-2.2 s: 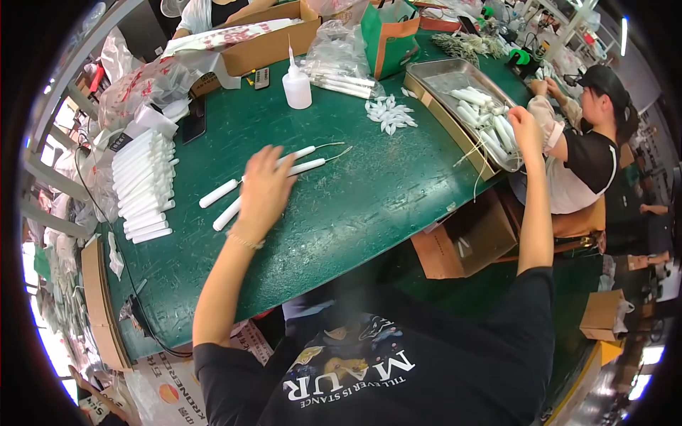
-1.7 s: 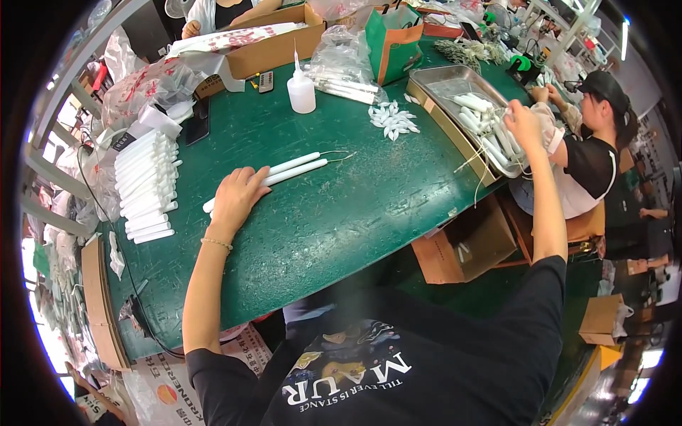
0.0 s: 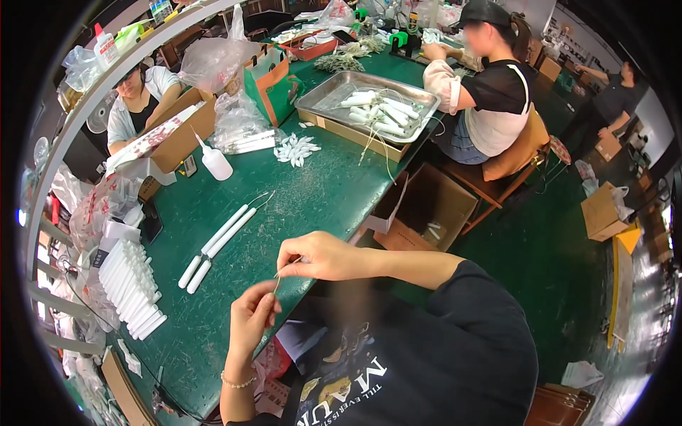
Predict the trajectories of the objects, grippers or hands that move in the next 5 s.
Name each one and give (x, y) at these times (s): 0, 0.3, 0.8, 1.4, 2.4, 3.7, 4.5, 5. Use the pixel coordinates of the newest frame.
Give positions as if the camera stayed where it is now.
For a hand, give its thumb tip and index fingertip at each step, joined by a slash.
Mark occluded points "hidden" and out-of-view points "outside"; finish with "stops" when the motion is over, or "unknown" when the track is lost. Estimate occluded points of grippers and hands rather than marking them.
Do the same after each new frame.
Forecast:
short white candle base with wires: hidden hidden (345, 264) (325, 270) (332, 273) (316, 288) (302, 292) (306, 308)
left hand: (271, 293)/(274, 281) (256, 324)/(257, 323) (255, 337)/(255, 336) (212, 331)/(212, 320) (175, 322)/(168, 319) (188, 321)/(183, 321) (180, 325)/(172, 316) (163, 339)/(157, 322)
right hand: (285, 278)/(288, 270) (293, 269)/(296, 262) (296, 260)/(298, 258) (278, 265)/(281, 264) (285, 248)/(287, 247) (263, 262)/(261, 260) (253, 269)/(255, 272) (253, 288)/(251, 289)

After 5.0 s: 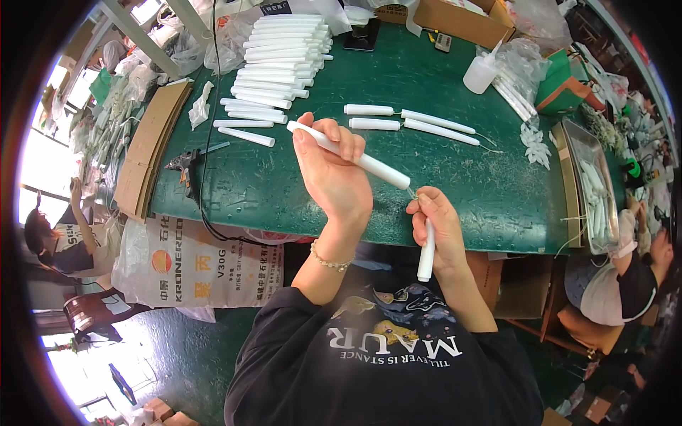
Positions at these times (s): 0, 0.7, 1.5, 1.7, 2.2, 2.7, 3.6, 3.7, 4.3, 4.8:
short white candle base with wires: (427, 252) (421, 257) (416, 259) (415, 259) (407, 254) (405, 246) (368, 138) stops
long white candle tube: (351, 155) (341, 162) (342, 169) (347, 169) (345, 161) (354, 159) (427, 151) (427, 148) (434, 149) (434, 149)
short white candle base with wires: hidden hidden hidden hidden hidden hidden hidden hidden (631, 198) (522, 218)
left hand: (298, 135)/(311, 114) (271, 135)/(306, 118) (266, 144)/(310, 126) (278, 129)/(305, 117) (275, 108)/(290, 97) (276, 106)/(287, 94) (493, 159)/(494, 154) (493, 161)/(495, 156) (515, 215)/(518, 214) (467, 206)/(477, 211)
right hand: (425, 195)/(419, 192) (414, 201)/(405, 205) (412, 198)/(404, 211) (410, 202)/(401, 208) (405, 197)/(396, 193) (413, 195)/(405, 187) (597, 204)/(595, 206) (601, 214)/(604, 217) (622, 208)/(618, 197) (511, 236)/(495, 209)

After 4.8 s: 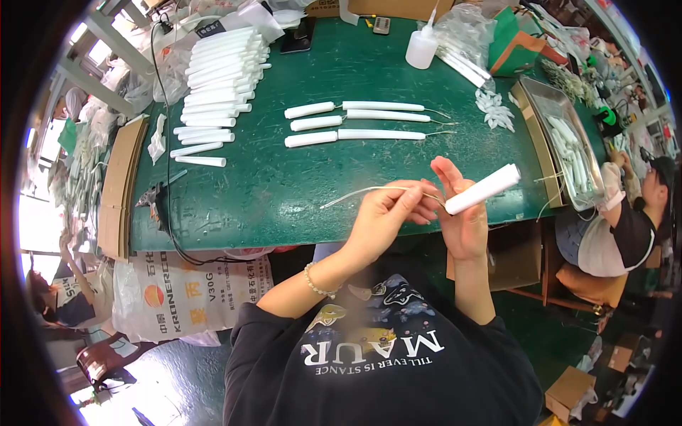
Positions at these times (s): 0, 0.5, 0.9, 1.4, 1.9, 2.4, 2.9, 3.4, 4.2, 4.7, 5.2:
short white candle base with wires: (483, 190) (409, 209) (422, 215) hidden hidden hidden hidden hidden (505, 153) (496, 155) (486, 158)
long white candle tube: (200, 161) (200, 161) (200, 161) (200, 161) (200, 161) (200, 161) (200, 161) (204, 161) (358, 170) (356, 183) (354, 197)
left hand: (418, 188)/(433, 191) (376, 167)/(388, 163) (362, 148)/(372, 150) (280, 133)/(293, 130) (275, 147)/(292, 135) (280, 155)/(293, 149) (283, 163)/(296, 155) (220, 163)/(223, 149) (365, 175)/(372, 153) unknown
right hand: (472, 211)/(451, 185) (444, 202)/(430, 175) (408, 186)/(399, 172) (409, 194)/(405, 185) (422, 184)/(420, 181) (430, 179)/(426, 180) (428, 182)/(425, 184) (447, 177)/(443, 179) (576, 122)/(556, 94) unknown

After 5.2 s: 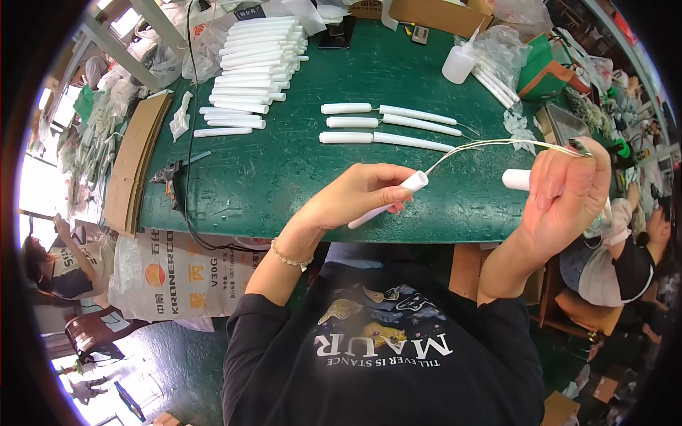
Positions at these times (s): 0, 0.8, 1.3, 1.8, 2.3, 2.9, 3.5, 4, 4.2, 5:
short white candle base with wires: (525, 180) hidden hidden (451, 230) (420, 222) (355, 156) (349, 151) (341, 147) (347, 151) (347, 151)
long white candle tube: (390, 199) (390, 203) (387, 202) (388, 184) (386, 149) (427, 161) (433, 158) stops
short white candle base with wires: hidden hidden hidden hidden hidden hidden hidden (641, 129) (600, 137) (477, 168)
left hand: (408, 192)/(418, 180) (411, 200)/(415, 197) (412, 208)/(409, 196) (425, 209)/(431, 194) (279, 84)/(321, 74) (489, 174)/(493, 170) (392, 159)/(413, 156) (391, 157)/(416, 155) (455, 201)/(468, 192) (454, 202)/(454, 207)
right hand: (586, 163)/(568, 135) (453, 188)/(448, 186) (437, 195)/(432, 189) (450, 186)/(447, 186) (426, 169)/(415, 167) (581, 175)/(576, 166) (578, 165)/(584, 168) (635, 148)/(628, 141) (591, 162)/(574, 144) (467, 193)/(458, 175)

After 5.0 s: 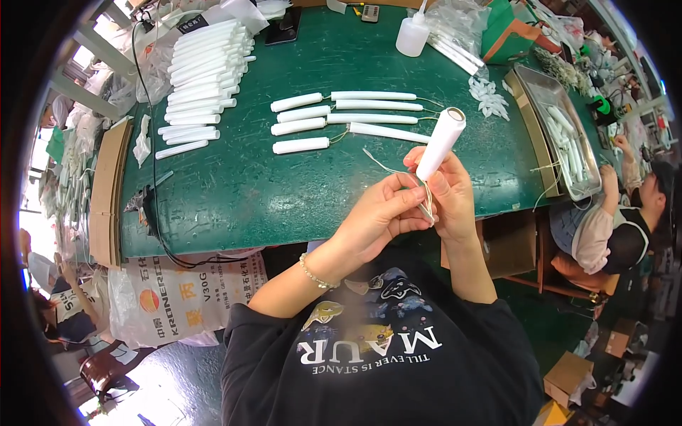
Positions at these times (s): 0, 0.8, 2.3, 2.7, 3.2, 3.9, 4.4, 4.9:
short white candle base with wires: (440, 144) (435, 129) (436, 178) hidden hidden hidden hidden hidden
left hand: (420, 184)/(422, 189) (409, 219)/(440, 218) (389, 198)/(405, 212) (412, 209)/(419, 216) (406, 209)/(410, 211) (318, 213)/(328, 207) (298, 197)/(323, 203) (295, 185)/(317, 196)
right hand: (432, 173)/(421, 154) (430, 174)/(430, 149) (447, 174)/(428, 156) (430, 208)/(430, 168) (421, 201)/(418, 187) (446, 202)/(449, 209) (418, 231)/(408, 230) (412, 230)/(394, 225)

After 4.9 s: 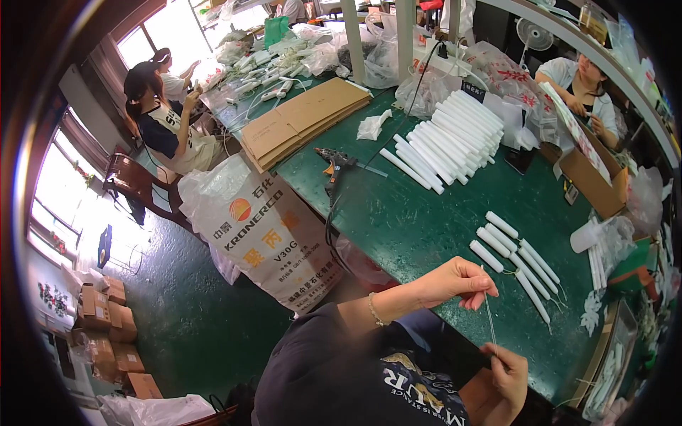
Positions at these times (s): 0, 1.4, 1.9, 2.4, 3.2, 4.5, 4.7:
short white candle base with wires: hidden hidden hidden hidden (501, 373) (512, 360) (515, 368)
left hand: (489, 280)/(488, 296) (497, 262)/(490, 277) (501, 287)/(499, 299) (506, 296)/(505, 303) (504, 261)/(496, 278) (486, 256)/(489, 260) (454, 220)/(458, 209)
right hand: (492, 360)/(486, 348) (482, 356)/(485, 325) (492, 357)/(507, 323) (523, 353)/(532, 327) (515, 353)/(511, 325) (516, 335)/(516, 337) (526, 335)/(525, 339)

